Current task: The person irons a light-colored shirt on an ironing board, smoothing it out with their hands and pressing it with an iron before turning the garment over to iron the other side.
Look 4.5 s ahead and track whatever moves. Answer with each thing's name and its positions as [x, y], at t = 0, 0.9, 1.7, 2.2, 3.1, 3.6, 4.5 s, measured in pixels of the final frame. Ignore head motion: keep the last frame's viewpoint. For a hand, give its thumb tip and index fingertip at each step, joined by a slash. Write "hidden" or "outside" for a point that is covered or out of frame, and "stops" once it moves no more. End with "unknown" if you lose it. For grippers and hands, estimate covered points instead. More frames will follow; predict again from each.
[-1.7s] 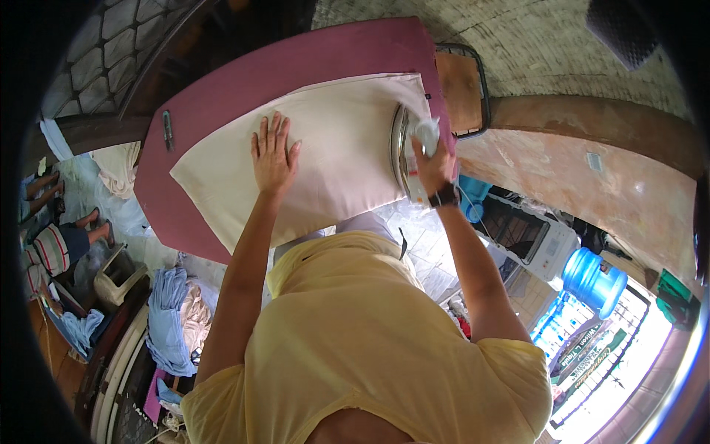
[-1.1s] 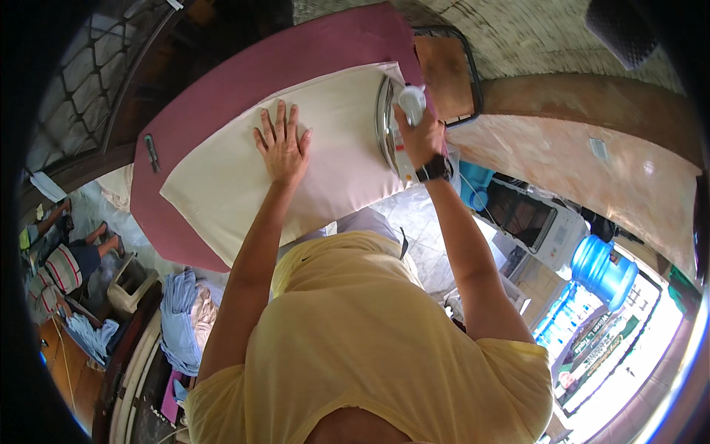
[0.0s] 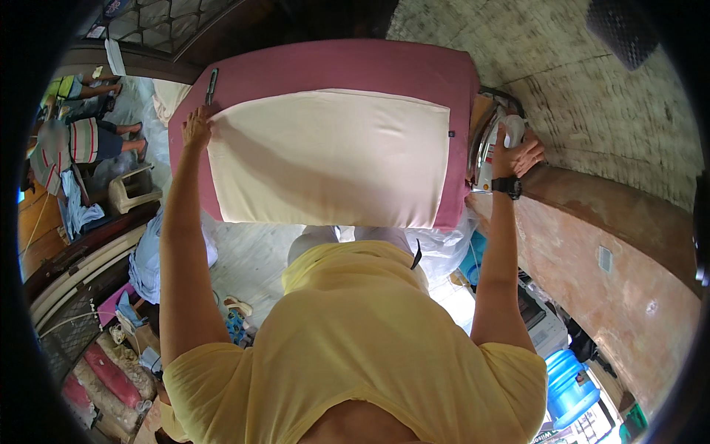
cream shirt: [331, 158] [300, 247] [151, 329] [336, 146] [332, 133] [325, 146] [311, 160]
left hand: [209, 121]/[206, 107] [103, 268]/[103, 261] unknown
right hand: [499, 126]/[524, 130] [534, 308]/[545, 299] unknown

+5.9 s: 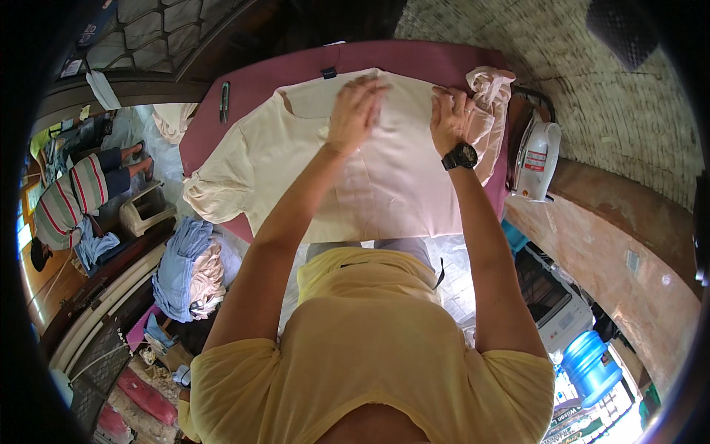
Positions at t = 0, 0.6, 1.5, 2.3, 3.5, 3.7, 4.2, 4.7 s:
cream shirt: [364, 166] [348, 162] [343, 165] [343, 173] [345, 175] [348, 174] [330, 180] [330, 174]
thread snips: [224, 102] [224, 102] [224, 102] [224, 102] [224, 102] [224, 102] [224, 102] [244, 70]
navy and white hang tag: hidden hidden [306, 51] [308, 77] stops
left hand: [376, 103]/[381, 89] [313, 95]/[308, 90] [306, 86]/[306, 75] [334, 110]/[331, 97] [345, 114]/[344, 110] [347, 109]/[346, 103] [352, 110]/[350, 103] [341, 107]/[342, 100]
right hand: [433, 103]/[433, 91] [378, 92]/[371, 87] [369, 87]/[361, 84] [342, 93]/[341, 92] [354, 105]/[355, 101] [355, 101]/[357, 99] [253, 103]/[240, 100] [258, 79]/[260, 64]

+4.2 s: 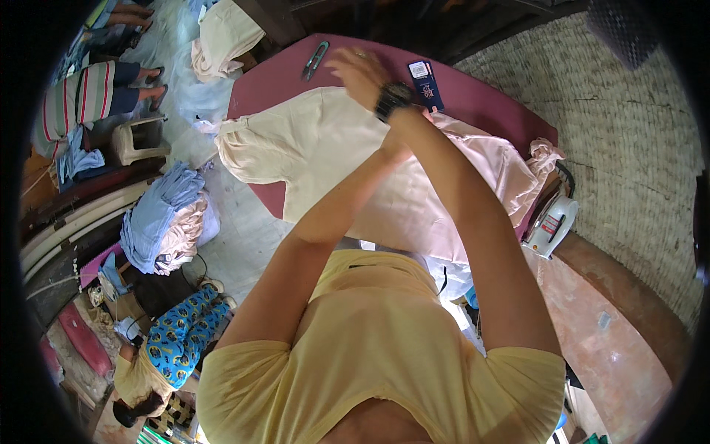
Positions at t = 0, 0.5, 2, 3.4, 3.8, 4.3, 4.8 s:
cream shirt: [394, 183] [399, 178] [405, 182] [387, 172] [374, 169] [391, 172] [403, 176]
thread snips: [315, 60] [367, 42] [445, 125] [406, 62] [310, 59] stops
navy and white hang tag: [426, 85] [426, 85] [426, 85] [426, 85] [426, 85] [426, 85] [457, 53]
left hand: [432, 128]/[432, 121] [426, 121]/[428, 115] [424, 114]/[426, 115] [290, 78]/[290, 75] [300, 97]/[293, 83] [307, 95]/[302, 90] [302, 86]/[298, 84]
right hand: [344, 76]/[334, 66] [369, 57]/[375, 44] [435, 124]/[437, 122] [401, 62]/[396, 54] [343, 49]/[347, 38] [426, 71]/[447, 69] [447, 44]/[460, 50]

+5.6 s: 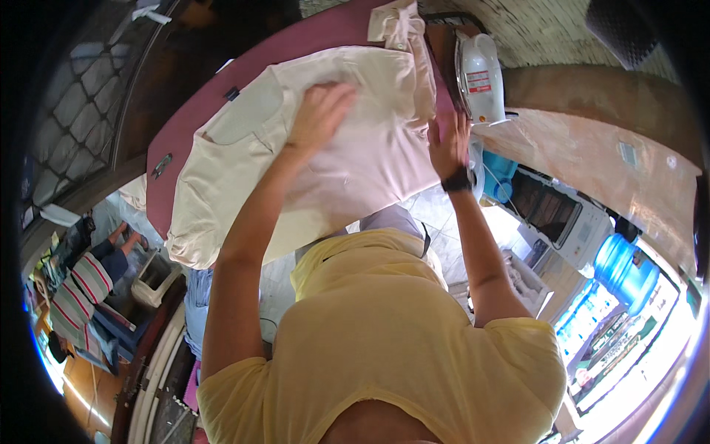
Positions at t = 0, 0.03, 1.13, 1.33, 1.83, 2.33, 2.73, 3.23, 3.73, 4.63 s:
cream shirt: [316, 161] [316, 161] [316, 161] [316, 161] [312, 164] [292, 167] [295, 160] [293, 166] [296, 172] [288, 172]
white clothes iron: [478, 79] [478, 79] [473, 77] [480, 91] [414, 157] [352, 86] [341, 73] [301, 77] [299, 79] [311, 85]
left hand: [346, 110]/[358, 92] [361, 118]/[379, 104] [428, 187]/[438, 164] [401, 154]/[411, 141] [343, 63]/[340, 44] [295, 39]/[296, 27] [286, 63]/[275, 59] [261, 106]/[258, 104] [281, 118]/[274, 122] [275, 118]/[269, 115]
right hand: [429, 119]/[438, 112] [435, 135]/[445, 130] [475, 59]/[492, 64] [486, 63]/[493, 69] [404, 175]/[426, 163] [338, 67]/[363, 70] [319, 49]/[343, 54] [276, 81]/[303, 55] [269, 78]/[296, 52] [286, 88]/[312, 67]

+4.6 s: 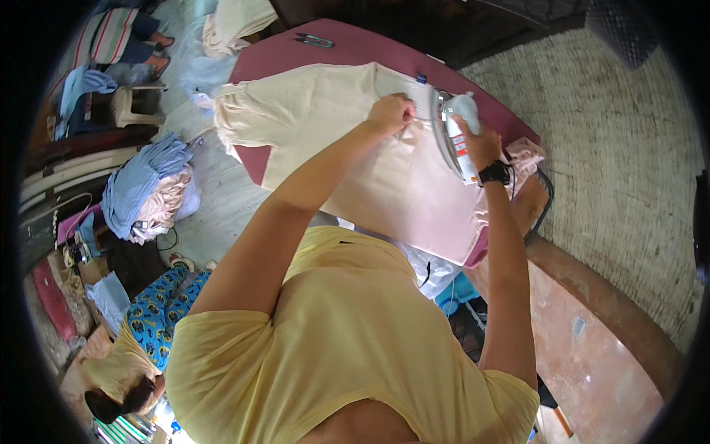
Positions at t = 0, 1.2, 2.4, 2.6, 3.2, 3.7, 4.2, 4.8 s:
cream shirt: [377, 158] [374, 159] [358, 154] [350, 156] [367, 147] [393, 156] [391, 154] [383, 154]
white clothes iron: [457, 133] [399, 128] [358, 85] [349, 87] [432, 147] [442, 171] [449, 138] [455, 158]
left hand: [411, 119]/[409, 114] [372, 71]/[364, 63] [310, 71]/[298, 70] [307, 71]/[297, 70] [349, 65]/[346, 53] [455, 100]/[454, 91] [457, 80]/[453, 85] [442, 90]/[442, 87]
right hand: [453, 120]/[468, 125] [390, 129]/[413, 121] [345, 79]/[366, 71] [336, 82]/[357, 72] [428, 142]/[447, 143] [438, 169]/[455, 176] [447, 129]/[461, 143] [457, 142]/[469, 155]

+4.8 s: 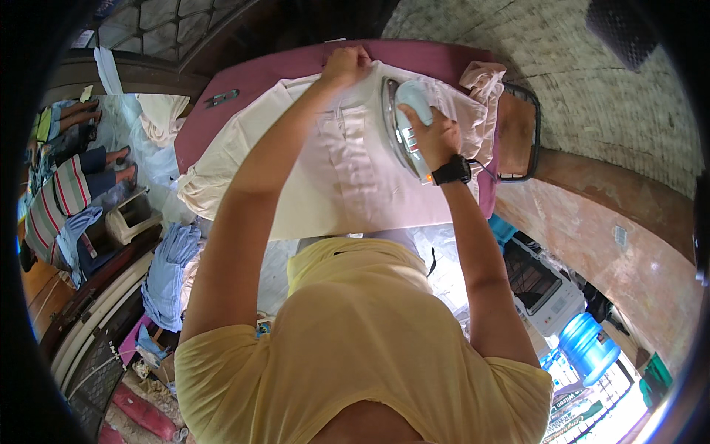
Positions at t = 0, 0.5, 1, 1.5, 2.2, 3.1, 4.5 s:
white clothes iron: [409, 125] [420, 111] [416, 110] [416, 111] [402, 88] [396, 81] [343, 65]
navy and white hang tag: [335, 40] [335, 40] [335, 40] [335, 40] [341, 38] [334, 121] [350, 122]
left hand: [366, 64]/[364, 60] [387, 63]/[381, 65] [375, 61]/[373, 58] [378, 58]/[371, 52] [351, 37]/[348, 33] [328, 112]/[335, 101] [285, 86]/[277, 92]
right hand: [401, 110]/[424, 113] [411, 93]/[432, 101] [406, 93]/[432, 101] [407, 94]/[430, 105] [388, 77]/[410, 72] [381, 63]/[407, 67] [335, 68]/[348, 47]

